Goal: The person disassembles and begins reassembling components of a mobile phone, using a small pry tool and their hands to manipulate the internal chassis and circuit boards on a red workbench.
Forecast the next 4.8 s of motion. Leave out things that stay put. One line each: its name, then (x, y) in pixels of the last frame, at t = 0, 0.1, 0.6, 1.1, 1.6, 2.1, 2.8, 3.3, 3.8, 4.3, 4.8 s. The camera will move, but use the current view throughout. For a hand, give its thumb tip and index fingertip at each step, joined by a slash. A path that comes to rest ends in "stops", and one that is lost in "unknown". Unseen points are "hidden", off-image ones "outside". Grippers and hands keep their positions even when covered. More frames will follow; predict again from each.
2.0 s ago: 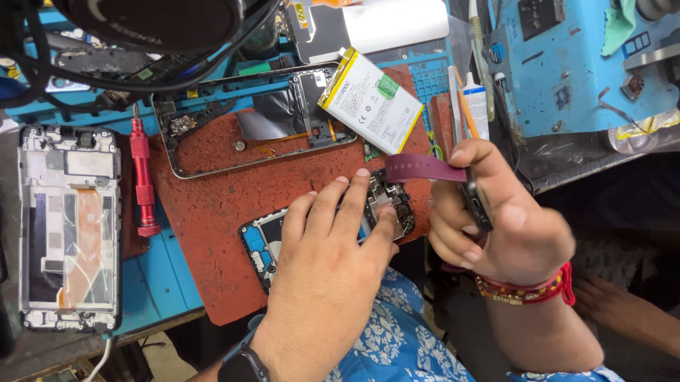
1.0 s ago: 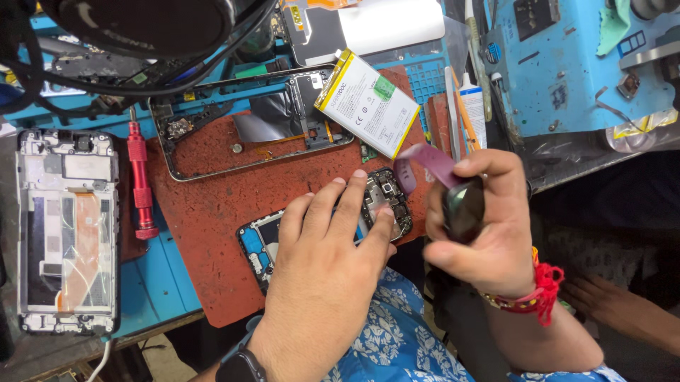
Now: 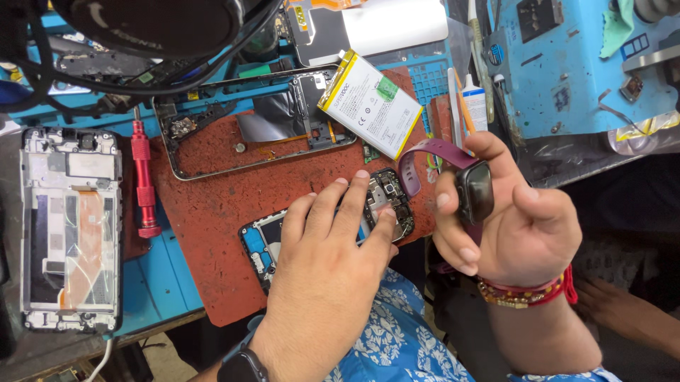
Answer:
smartwatch with purple strap: (475, 193) (478, 194) (525, 189) (505, 193) (499, 203) (486, 214) (476, 212) (481, 214) (465, 214) stops
right hand: (530, 189)/(469, 142) (535, 184)/(468, 143) (576, 165)/(483, 158) (540, 163)/(455, 166) (534, 220)/(457, 154) (451, 248)/(468, 168) (447, 235)/(466, 175) (467, 235)/(463, 170) (430, 233)/(462, 154) (430, 224)/(451, 158) (417, 237)/(448, 163)

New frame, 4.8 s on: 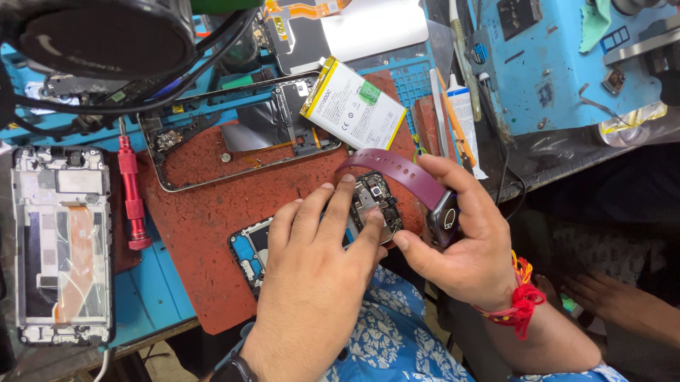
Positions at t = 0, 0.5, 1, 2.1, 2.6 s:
smartwatch with purple strap: (444, 218) (470, 223) (472, 232) (449, 265) (448, 273)
left hand: (378, 253)/(373, 210) (365, 255)/(375, 210) (370, 254)/(374, 213) (356, 259)/(376, 212) (356, 261)/(375, 210)
right hand: (403, 238)/(429, 164) (469, 259)/(417, 187) (523, 248)/(411, 201) (442, 298)/(414, 219) (434, 297)/(424, 230)

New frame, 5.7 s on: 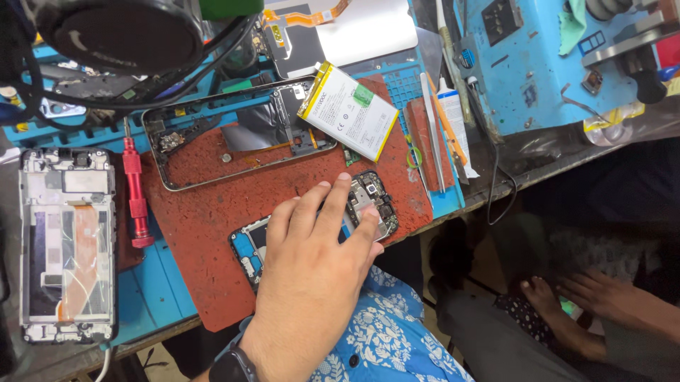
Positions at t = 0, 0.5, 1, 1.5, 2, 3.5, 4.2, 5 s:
left hand: (377, 251)/(370, 209) (380, 245)/(372, 208) (380, 249)/(372, 209) (376, 248)/(369, 207) (375, 249)/(366, 207) (357, 246)/(360, 207) stops

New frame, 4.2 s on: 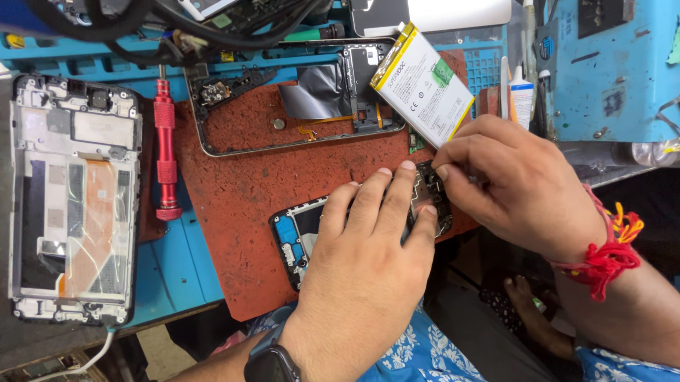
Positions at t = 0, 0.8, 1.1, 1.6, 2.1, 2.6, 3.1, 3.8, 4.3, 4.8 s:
left hand: (418, 248)/(422, 204) (420, 247)/(421, 201) (419, 248)/(421, 203) (419, 248)/(420, 204) (420, 249)/(422, 204) (419, 251)/(423, 206) (416, 250)/(422, 200) (429, 247)/(428, 198) (422, 256)/(430, 200) (427, 261)/(440, 210)
right hand: (446, 178)/(444, 163) (454, 189)/(441, 168) (452, 193)/(436, 171) (452, 188)/(434, 171) (458, 187)/(445, 166) (440, 184)/(446, 170) (463, 223)/(466, 208) (450, 227)/(455, 203) (451, 224)/(451, 208) (472, 271)/(470, 259)

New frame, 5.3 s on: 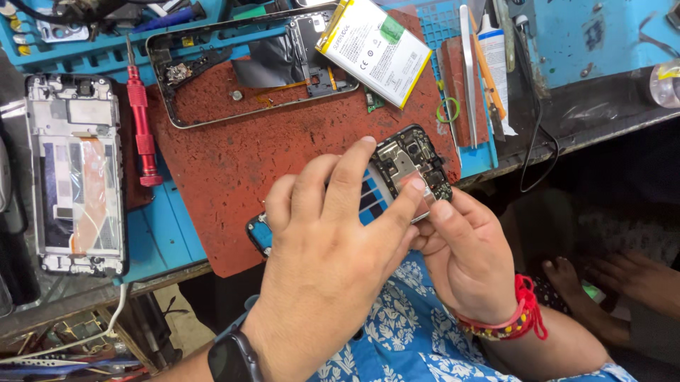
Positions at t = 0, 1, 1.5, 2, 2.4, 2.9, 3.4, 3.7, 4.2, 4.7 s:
phone chassis with circuit board and blue patches: (351, 204) (362, 284) (361, 293) (365, 294) (368, 300) (370, 304) (369, 309) (366, 306) (369, 308) (353, 296)
left hand: (410, 237)/(416, 182) (354, 250)/(337, 180) (352, 275)/(335, 210) (362, 294)/(342, 231) (366, 303)/(348, 250) (370, 307)/(353, 266) (382, 315)/(366, 270) (379, 312)/(362, 269) (375, 315)/(356, 274) (351, 267)/(328, 212)
right hand: (443, 205)/(413, 187) (398, 234)/(378, 234) (405, 260)/(387, 244) (413, 259)/(393, 253) (412, 271)/(394, 268) (415, 283)/(395, 272) (404, 289)/(393, 267) (406, 284)/(395, 258) (416, 290)/(400, 272) (395, 269)/(387, 209)

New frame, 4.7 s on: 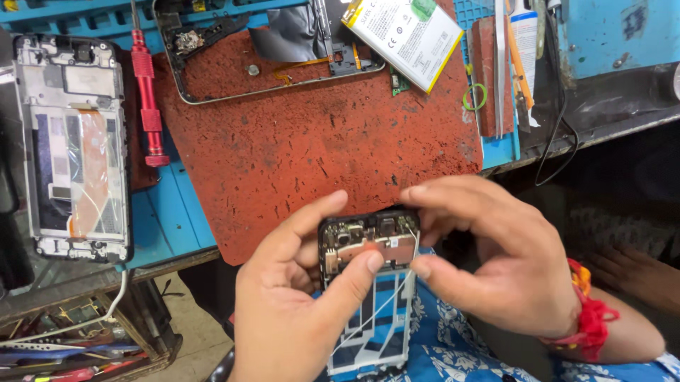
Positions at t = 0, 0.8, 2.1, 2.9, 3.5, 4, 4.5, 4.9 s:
phone chassis with circuit board and blue patches: (370, 292) (372, 295) (376, 296) (389, 309) stops
left hand: (370, 262)/(344, 202) (374, 292)/(352, 206) (378, 301)/(362, 227) (364, 289)/(369, 244) (365, 288)/(374, 241) (373, 299)/(371, 211) (375, 306)/(376, 219) (374, 301)/(376, 221)
right hand: (417, 265)/(412, 202) (403, 263)/(410, 235) (412, 268)/(414, 251) (440, 284)/(430, 247) (437, 282)/(432, 232) (411, 282)/(418, 245) (414, 285)/(405, 260) (414, 297)/(406, 265)

